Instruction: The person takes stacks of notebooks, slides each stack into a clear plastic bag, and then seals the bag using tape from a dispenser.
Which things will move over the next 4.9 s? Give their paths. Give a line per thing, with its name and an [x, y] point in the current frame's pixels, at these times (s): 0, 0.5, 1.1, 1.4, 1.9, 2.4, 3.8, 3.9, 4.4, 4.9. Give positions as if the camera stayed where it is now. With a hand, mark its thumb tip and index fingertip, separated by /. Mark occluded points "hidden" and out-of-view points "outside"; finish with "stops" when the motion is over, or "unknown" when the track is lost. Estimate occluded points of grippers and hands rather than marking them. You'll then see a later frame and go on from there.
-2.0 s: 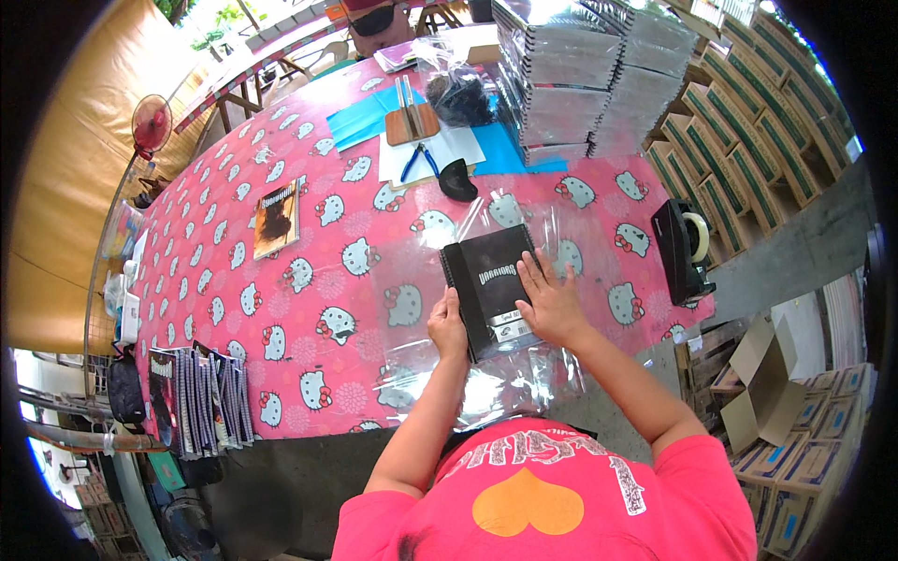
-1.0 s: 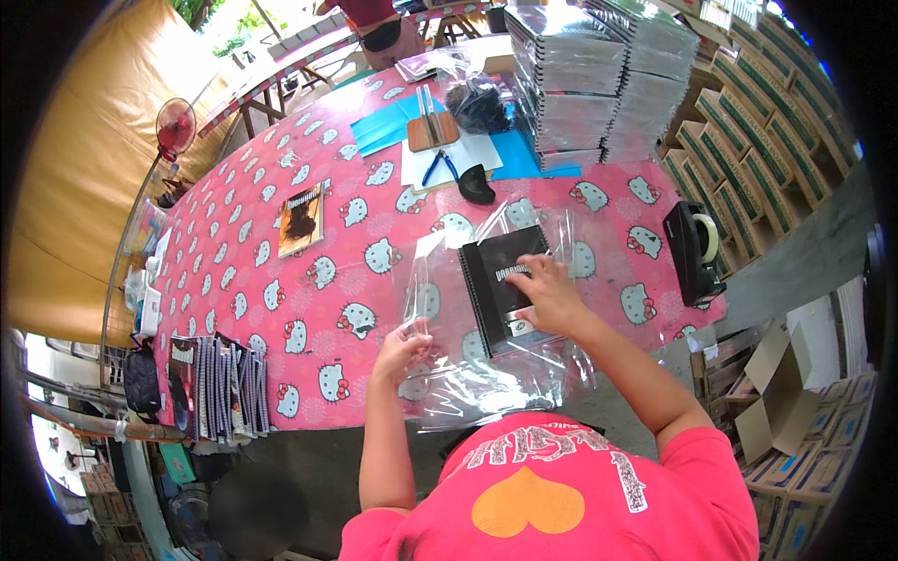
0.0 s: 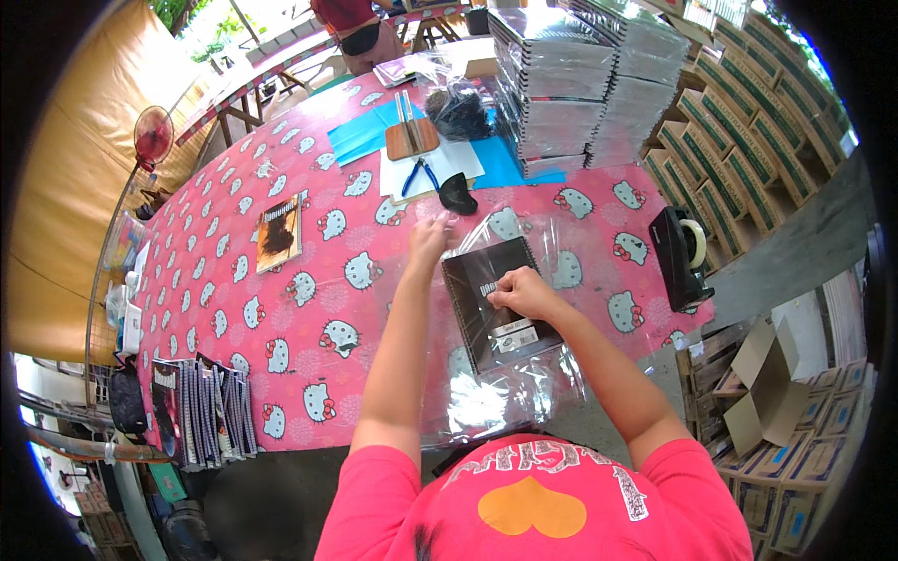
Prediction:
left hand: [444, 218]/[450, 221] [468, 326]/[460, 293] [487, 327]/[483, 290] [507, 316]/[498, 275] [503, 317]/[491, 275] unknown
right hand: [491, 298]/[499, 303] [515, 320]/[500, 305] [499, 345]/[486, 271] [496, 340]/[492, 253] [689, 275]/[708, 263] [709, 300]/[717, 293] [550, 328]/[550, 318] [549, 322]/[550, 312] [512, 244]/[512, 243] [508, 237]/[503, 235]

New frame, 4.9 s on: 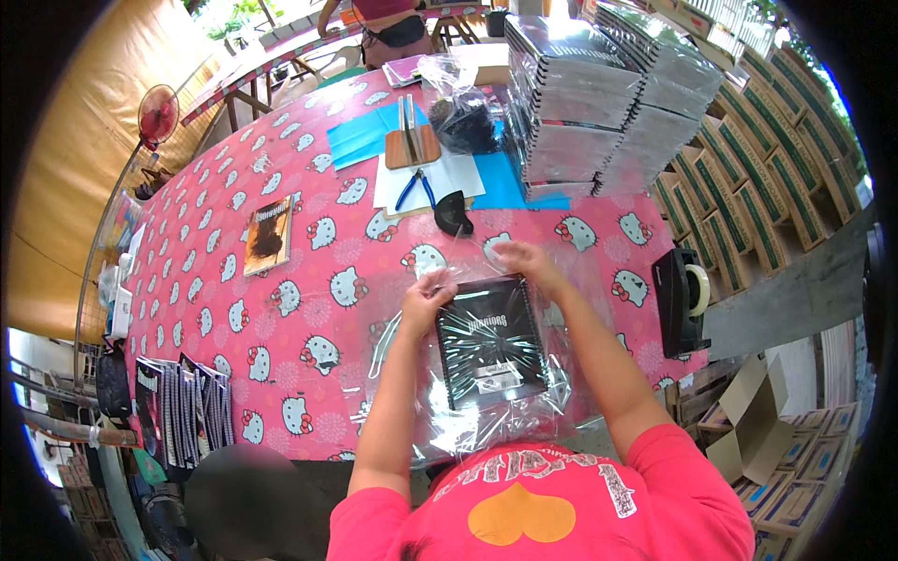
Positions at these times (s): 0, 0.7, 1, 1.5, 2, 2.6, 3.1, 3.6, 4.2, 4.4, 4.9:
stack of black spiral notebooks: [490, 341] [490, 341] [490, 341] [490, 341] [490, 341] [490, 341] [490, 341] [490, 341] [492, 335] [483, 336] [480, 264]
clear plastic wrapping bag: [490, 345] [491, 347] [491, 348] [491, 347] [492, 352] [500, 353] [497, 357] [498, 358] [494, 351] [487, 351] [482, 262]
left hand: [454, 287]/[444, 274] [462, 283]/[457, 280] [457, 287]/[450, 280] [457, 284]/[457, 280] [457, 286]/[442, 289] [485, 312]/[478, 291] [477, 311]/[474, 292] [464, 308]/[453, 277] [456, 279]/[444, 276] [428, 361]/[429, 344] [469, 305]/[415, 253]
right hand: [499, 267]/[494, 263] [499, 268]/[503, 268] [468, 291]/[476, 284] [472, 266]/[482, 258] [472, 285]/[472, 273] [698, 315]/[703, 314] [698, 355]/[696, 357] [486, 276]/[494, 287] [531, 329]/[547, 313] [544, 371]/[540, 347] [529, 291]/[534, 227]

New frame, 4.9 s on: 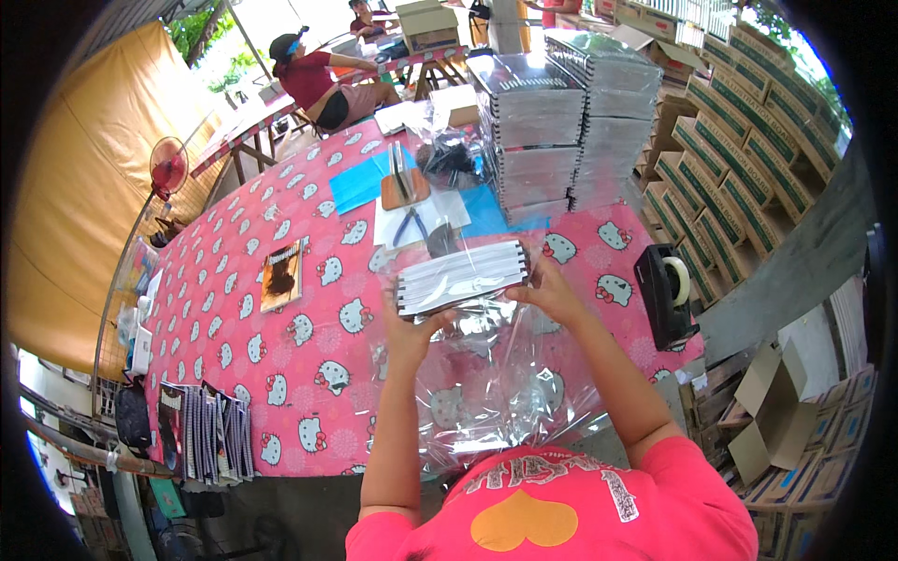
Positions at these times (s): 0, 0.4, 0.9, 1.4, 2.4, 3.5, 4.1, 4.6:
stack of black spiral notebooks: [462, 279] [450, 319] [453, 326] [448, 327] [446, 327] [443, 334] [458, 324] [459, 325]
clear plastic wrapping bag: [462, 276] [451, 315] [451, 321] [444, 311] [440, 322] [438, 331] [454, 315] [461, 318]
left hand: [453, 314]/[406, 276] [445, 349]/[398, 311] [422, 348]/[392, 307] [404, 316]/[377, 271] [344, 357]/[342, 339] [434, 408]/[445, 334] [435, 400]/[454, 331] [430, 399]/[447, 329]
right hand: [504, 296]/[506, 243] [479, 337]/[485, 275] [486, 327]/[486, 274] [500, 314]/[516, 274] [493, 348]/[465, 324] [518, 386]/[446, 347] [646, 278]/[648, 266] [691, 316]/[691, 321]

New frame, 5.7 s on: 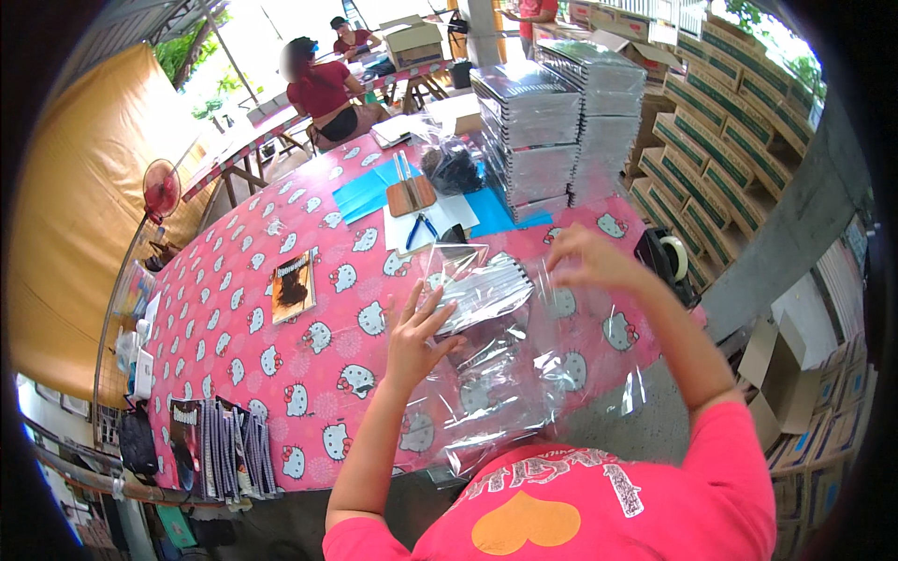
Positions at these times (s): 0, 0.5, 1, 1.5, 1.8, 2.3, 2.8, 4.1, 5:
stack of black spiral notebooks: [481, 303] [477, 306] [484, 309] [483, 315] [483, 317] [477, 309] [471, 305] [473, 335] [478, 332]
clear plastic wrapping bag: [477, 295] [472, 295] [480, 300] [482, 306] [480, 309] [474, 299] [472, 308] [473, 335] [478, 332]
left hand: [467, 340]/[462, 301] [459, 336]/[406, 264] [478, 315]/[456, 267] [466, 313]/[468, 300] [457, 312]/[460, 299] [463, 297]/[447, 282] [466, 341]/[462, 339] [474, 384]/[429, 356] [472, 366]/[437, 356]
right hand: [549, 297]/[550, 267] [483, 248]/[477, 232] [500, 312]/[486, 281] [495, 306]/[483, 291] [488, 300]/[482, 294] [476, 286]/[479, 266] [491, 334]/[494, 330] [698, 291]/[698, 296] [511, 324]/[526, 301]

